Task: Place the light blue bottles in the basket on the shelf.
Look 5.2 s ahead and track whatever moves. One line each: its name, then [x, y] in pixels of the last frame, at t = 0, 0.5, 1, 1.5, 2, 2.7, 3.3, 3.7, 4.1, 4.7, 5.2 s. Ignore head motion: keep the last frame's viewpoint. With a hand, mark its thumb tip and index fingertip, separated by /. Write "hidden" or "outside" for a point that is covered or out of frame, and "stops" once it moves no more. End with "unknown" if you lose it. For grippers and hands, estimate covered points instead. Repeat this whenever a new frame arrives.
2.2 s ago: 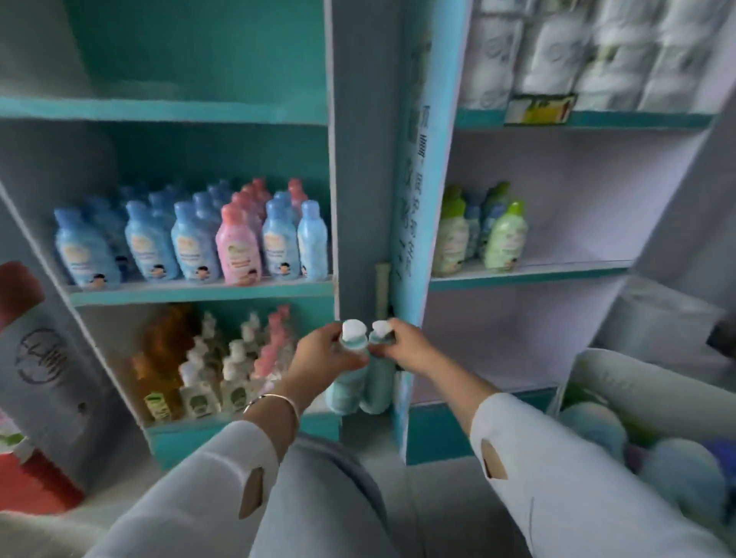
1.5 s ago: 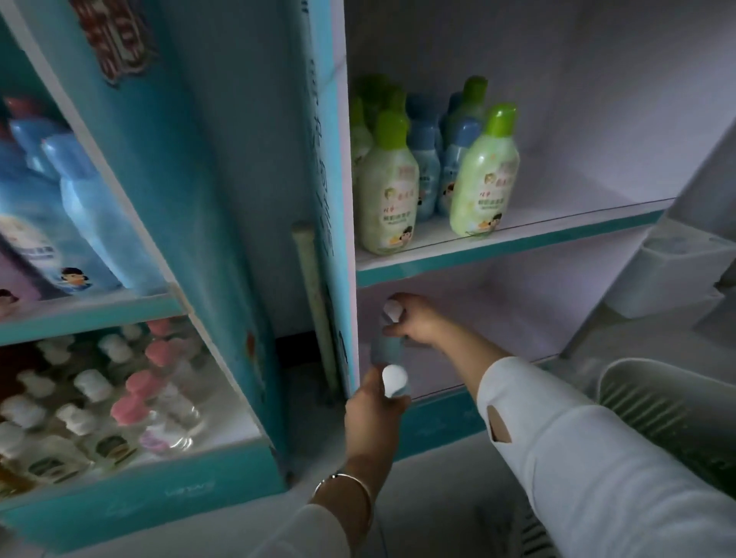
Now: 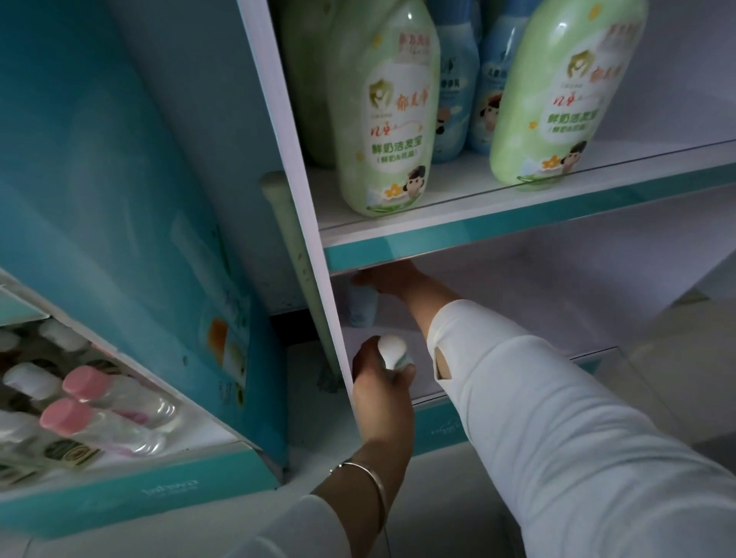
light blue pump bottle: [394, 360] [390, 348] [401, 338] [363, 333] [363, 329] [361, 328] [379, 330] [368, 329] [368, 331] hidden hidden
left hand: [405, 360]/[387, 334] [406, 346]/[388, 333] [421, 347]/[385, 327] [372, 443]/[375, 440] [338, 426]/[346, 430] [330, 423]/[335, 426] [342, 427]/[346, 428] [338, 422]/[343, 420] [301, 440]/[309, 428] outside outside
right hand: [347, 283]/[363, 260] [400, 316]/[380, 315] [397, 330]/[400, 324] [352, 307]/[355, 301] [357, 303]/[366, 274] [344, 309]/[358, 278] [367, 315]/[377, 283] [355, 316]/[361, 276] [368, 306]/[378, 272] outside outside

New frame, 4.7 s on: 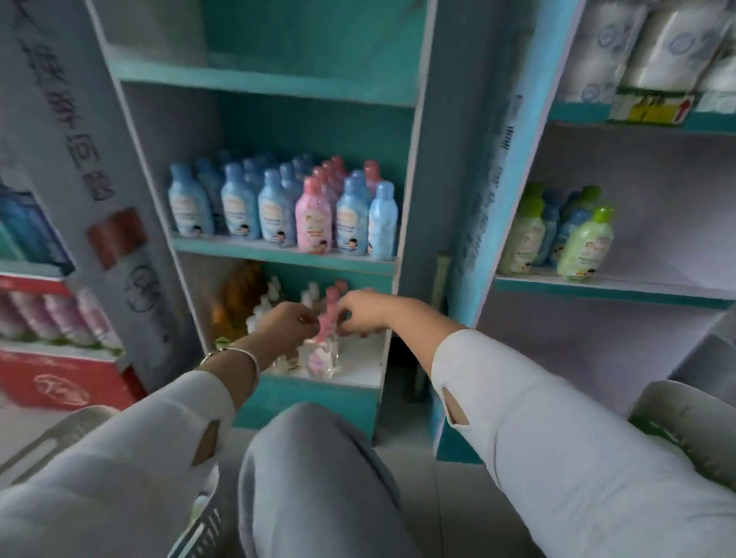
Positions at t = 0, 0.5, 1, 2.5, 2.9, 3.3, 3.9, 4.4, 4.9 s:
light blue pump bottle: hidden outside outside outside outside [113, 533] [272, 330] [404, 274] [526, 353]
light blue pump bottle: hidden outside outside [78, 502] [81, 509] [70, 487] [199, 334] [359, 274] [477, 335]
left hand: [317, 327]/[319, 327] [100, 422]/[109, 421] [98, 554]/[113, 546] [109, 495]/[92, 483] [107, 510]/[85, 498] [105, 479]/[82, 471] [236, 320]/[243, 319] [371, 258]/[389, 271] [489, 346]/[486, 322]
right hand: [336, 330]/[341, 328] [148, 408]/[153, 407] [123, 549]/[145, 537] outside outside [132, 527]/[135, 514] [267, 320]/[276, 320] [403, 268]/[396, 257] [521, 354]/[513, 342]

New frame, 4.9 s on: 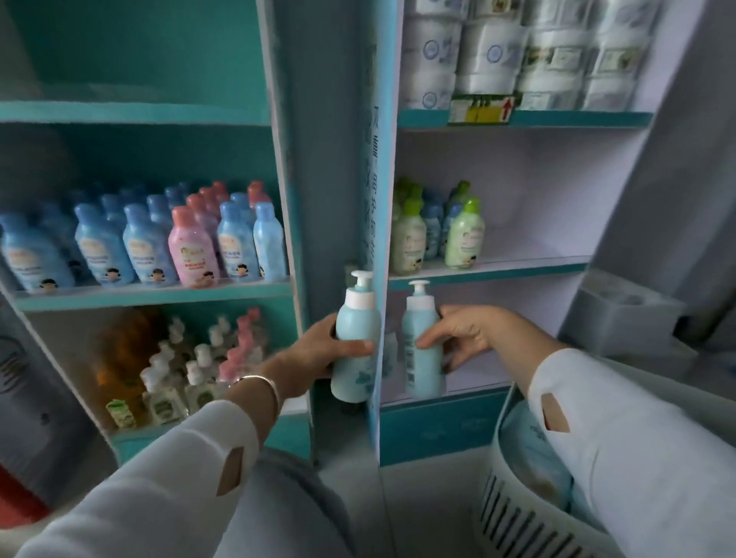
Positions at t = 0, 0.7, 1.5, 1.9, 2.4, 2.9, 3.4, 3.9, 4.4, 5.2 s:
light blue pump bottle: [422, 346] [395, 340] [389, 345] [392, 333] [397, 311] stops
light blue pump bottle: [355, 344] [361, 362] [363, 373] [389, 373] [412, 368] [410, 364] [402, 363] [397, 364] [397, 366] [389, 363]
left hand: [375, 350]/[375, 326] [372, 377]/[363, 355] [374, 388]/[366, 366] [406, 388]/[389, 365] [419, 384]/[405, 363] [374, 375]/[380, 372] [357, 382]/[364, 378] [357, 383]/[365, 378] [362, 384]/[369, 381] [357, 385]/[362, 382]
right hand: [417, 349]/[411, 338] [383, 350]/[393, 339] [380, 377]/[396, 366] [406, 378]/[396, 378] [407, 369]/[405, 358] [394, 359]/[414, 355] [392, 361]/[409, 353] [386, 368]/[406, 359] [387, 378]/[405, 366] [384, 369]/[395, 361]

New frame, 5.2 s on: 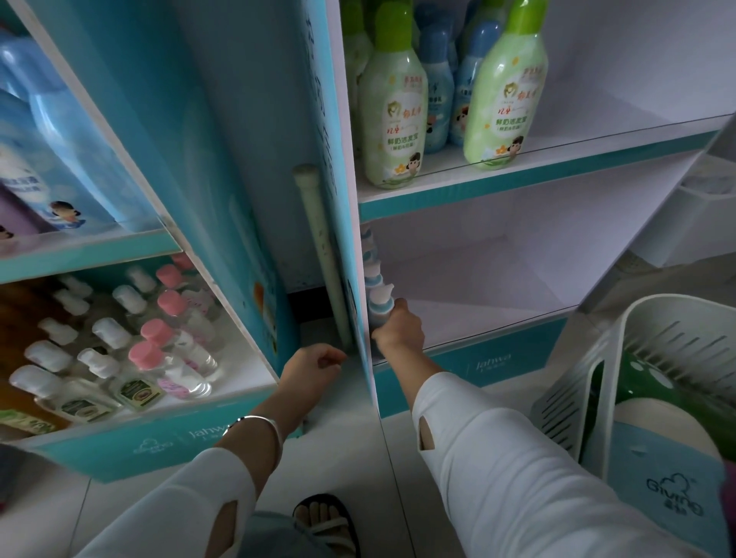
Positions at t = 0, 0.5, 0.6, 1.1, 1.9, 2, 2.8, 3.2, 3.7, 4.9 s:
left hand: [335, 361]/[343, 352] [335, 359]/[345, 351] [334, 362]/[342, 353] [314, 357]/[324, 345] outside outside outside outside outside outside
right hand: [374, 325]/[389, 311] [381, 332]/[395, 314] [382, 336]/[405, 312] [367, 341]/[376, 333] outside outside outside outside outside outside

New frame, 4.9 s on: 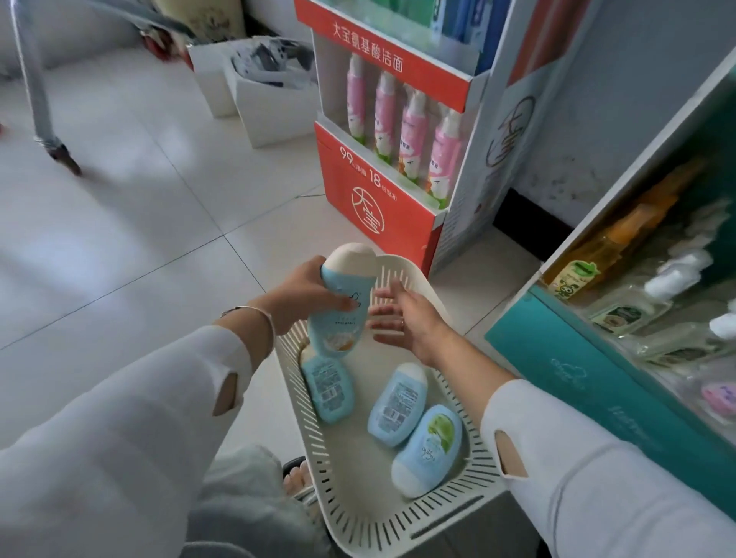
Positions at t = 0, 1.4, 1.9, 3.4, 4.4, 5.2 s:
light blue oval bottle with cream cap: [343, 301] [405, 290] outside hidden outside outside
light blue oval bottle with cream cap: [328, 383] [467, 323] outside hidden hidden outside
left hand: [354, 309]/[345, 276] [435, 299]/[428, 269] outside unknown
right hand: [386, 280]/[370, 295] [454, 322]/[474, 314] outside unknown

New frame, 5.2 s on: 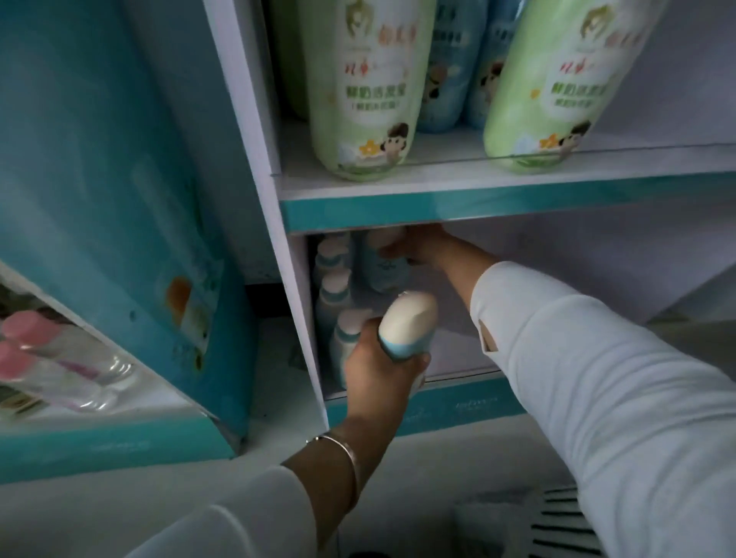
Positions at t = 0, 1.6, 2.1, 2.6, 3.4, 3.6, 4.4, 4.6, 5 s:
light blue oval bottle with cream cap: [404, 339] [411, 290] [388, 282] [390, 287] [390, 287] [390, 287] hidden hidden hidden
right hand: [375, 250]/[391, 227] [413, 285]/[401, 256] [407, 272]/[397, 247] [409, 244]/[401, 231] [338, 393]/[338, 354] outside/[27, 463] outside outside outside

